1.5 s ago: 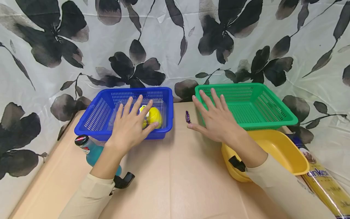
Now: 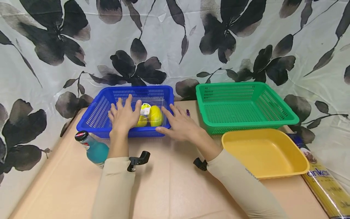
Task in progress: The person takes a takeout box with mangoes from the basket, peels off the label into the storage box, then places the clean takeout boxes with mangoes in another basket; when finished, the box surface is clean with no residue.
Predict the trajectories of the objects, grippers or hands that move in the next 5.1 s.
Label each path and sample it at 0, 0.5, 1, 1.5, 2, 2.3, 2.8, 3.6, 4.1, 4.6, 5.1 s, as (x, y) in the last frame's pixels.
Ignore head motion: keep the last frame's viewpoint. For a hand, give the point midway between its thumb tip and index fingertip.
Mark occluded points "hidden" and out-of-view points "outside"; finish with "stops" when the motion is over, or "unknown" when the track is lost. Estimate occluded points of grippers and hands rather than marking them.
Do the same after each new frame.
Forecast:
clear plastic takeout box with mangoes: (141, 112) (141, 112) (142, 111) (143, 106) (142, 99) (145, 87) (157, 96) (173, 110) (179, 127) (181, 137) (182, 150)
white and yellow sticker label: (145, 109) (145, 109) (146, 107) (154, 105) (152, 102) (156, 88) (167, 95) (185, 105) (187, 120) (188, 129) (187, 140)
left hand: (132, 97) (127, 98) (120, 94) (120, 91) (122, 82) (115, 70) (124, 76) (143, 101) (148, 130) (150, 142) (150, 155)
right hand: (158, 118) (159, 117) (162, 115) (165, 115) (169, 114) (173, 111) (186, 113) (206, 117) (211, 128) (212, 137) (212, 147)

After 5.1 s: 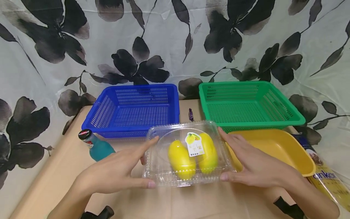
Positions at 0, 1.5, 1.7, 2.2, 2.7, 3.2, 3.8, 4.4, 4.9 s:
white and yellow sticker label: (194, 144) (191, 148) (191, 149) (190, 150) stops
left hand: (156, 160) (156, 159) (159, 160) (163, 162) stops
right hand: (219, 151) (214, 156) (212, 154) (212, 150) unknown

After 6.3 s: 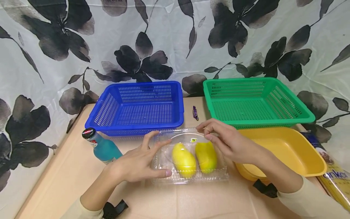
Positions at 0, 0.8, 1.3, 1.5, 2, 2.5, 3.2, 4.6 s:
white and yellow sticker label: (199, 140) (221, 141) (241, 142) (249, 141) (258, 141) (268, 144) (267, 150) (265, 155)
right hand: (205, 138) (229, 140) (247, 140) (254, 139) (262, 139) (272, 141) (269, 149) (259, 153)

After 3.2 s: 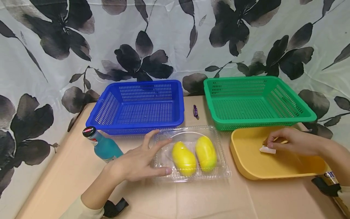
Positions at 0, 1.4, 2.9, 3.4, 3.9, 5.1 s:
right hand: (270, 148) (260, 152) (214, 147) (209, 154) (208, 159) (220, 156)

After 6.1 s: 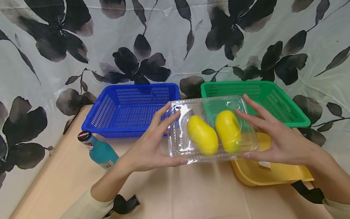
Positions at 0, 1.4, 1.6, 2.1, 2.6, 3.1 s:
clear plastic takeout box with mangoes: (212, 129) (241, 100) (242, 98) (243, 98) (243, 107) (241, 111)
left hand: (182, 136) (216, 103) (219, 100) (222, 102) (223, 108) (224, 116)
right hand: (240, 134) (261, 102) (262, 99) (265, 98) (264, 107) (261, 112)

